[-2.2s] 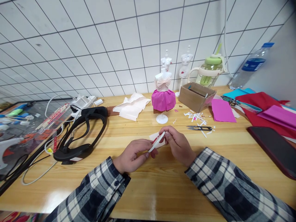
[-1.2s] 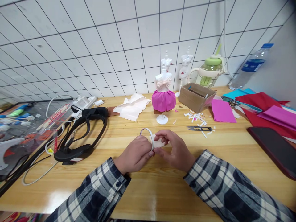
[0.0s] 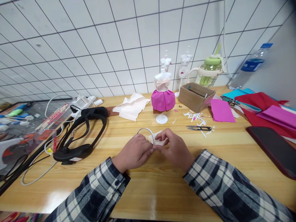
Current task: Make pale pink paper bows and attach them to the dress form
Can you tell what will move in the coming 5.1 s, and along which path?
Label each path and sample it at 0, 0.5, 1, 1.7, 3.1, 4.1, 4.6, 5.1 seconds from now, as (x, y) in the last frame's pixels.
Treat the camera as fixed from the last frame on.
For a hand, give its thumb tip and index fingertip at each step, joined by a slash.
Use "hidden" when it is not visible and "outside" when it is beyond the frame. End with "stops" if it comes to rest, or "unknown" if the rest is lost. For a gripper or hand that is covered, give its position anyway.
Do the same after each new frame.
thin white tape roll: (146, 139) (148, 136) (144, 141) (132, 126) stops
short white tape strip: hidden hidden (153, 137) (162, 132) (155, 133) (155, 145) stops
left hand: (154, 151)/(148, 155) (153, 146)/(151, 150) (145, 139)/(138, 149) (140, 132)/(138, 127) (155, 145)/(163, 142) (154, 148)/(156, 148) (153, 145)/(154, 146) (154, 145)/(156, 144)
right hand: (155, 146)/(160, 141) (163, 134)/(162, 135) (162, 143)/(160, 145) (165, 133)/(165, 136) (160, 140)/(158, 139) (157, 143)/(157, 146) (156, 144)/(154, 142) (158, 144)/(155, 143)

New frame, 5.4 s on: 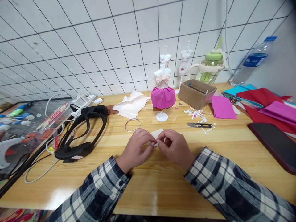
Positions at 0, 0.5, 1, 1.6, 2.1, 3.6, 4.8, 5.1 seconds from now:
left hand: (154, 144)/(156, 144) (154, 142)/(155, 144) (150, 141)/(152, 143) (148, 140)/(151, 144) (150, 139)/(154, 142) (156, 144)/(157, 143) (154, 143)/(157, 142) (153, 143)/(156, 144)
right hand: (158, 142)/(159, 144) (158, 142)/(159, 143) (156, 143)/(153, 143) (158, 141)/(153, 141) (157, 142)/(153, 139) (159, 140)/(157, 142) (158, 143)/(156, 141) (159, 143)/(159, 144)

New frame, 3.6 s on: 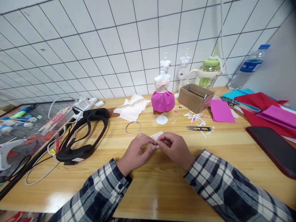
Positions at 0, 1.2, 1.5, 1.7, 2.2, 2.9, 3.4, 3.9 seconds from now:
short white tape strip: (157, 146) (155, 144) (155, 146) (159, 141) (166, 132) hidden hidden hidden
left hand: (156, 146)/(157, 145) (154, 145)/(157, 145) (153, 145)/(156, 147) (151, 146)/(154, 150) (145, 137)/(145, 141) (146, 138)/(145, 141) (146, 139)/(146, 143) (152, 145)/(153, 148)
right hand: (159, 143)/(157, 145) (158, 145)/(156, 144) (159, 145)/(159, 146) (163, 140)/(163, 141) (168, 134)/(169, 134) (198, 112)/(199, 109) (199, 112)/(199, 107) (160, 143)/(156, 143)

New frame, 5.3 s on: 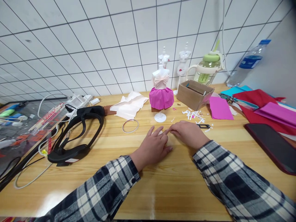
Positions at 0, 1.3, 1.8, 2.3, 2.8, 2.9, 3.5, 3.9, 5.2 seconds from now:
small pale pink paper piece: (160, 132) (160, 132) (159, 140) (160, 139) (156, 139) (155, 138) (156, 134) (156, 133) (158, 133)
left hand: (172, 148)/(169, 140) (154, 140)/(155, 137) (157, 147)/(156, 142) (157, 143)/(157, 142) (150, 131)/(150, 135) (148, 129)/(148, 133) (159, 151)/(158, 149) (157, 150)/(156, 149) (156, 145)/(156, 147)
right hand: (173, 130)/(172, 131) (169, 135)/(166, 134) (166, 139)/(165, 141) (167, 137)/(165, 140) (164, 137)/(161, 138) (162, 144)/(158, 144) (163, 146)/(161, 147) (162, 146)/(161, 147) (161, 143)/(162, 146)

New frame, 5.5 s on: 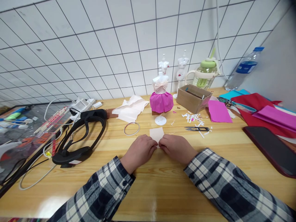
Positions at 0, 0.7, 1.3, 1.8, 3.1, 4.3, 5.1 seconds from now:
small pale pink paper piece: (157, 135) (157, 136) (158, 137) (158, 138) (158, 143) stops

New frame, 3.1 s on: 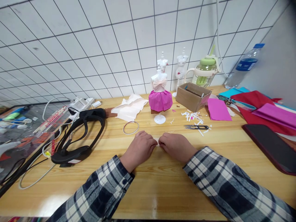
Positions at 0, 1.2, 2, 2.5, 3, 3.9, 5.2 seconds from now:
small pale pink paper piece: (157, 141) (158, 144) (157, 143) (157, 142) (157, 136) (154, 133) (159, 134)
left hand: (155, 144)/(157, 146) (155, 143)/(156, 146) (157, 145)/(158, 144) (155, 143)/(156, 145) (153, 139)/(154, 140) (153, 137)/(153, 139) (157, 138)/(157, 138)
right hand: (161, 143)/(163, 146) (161, 145)/(162, 145) (160, 142)/(161, 143) (161, 142)/(161, 143) (172, 129)/(171, 128) (161, 133)/(156, 137) (156, 137)/(161, 140)

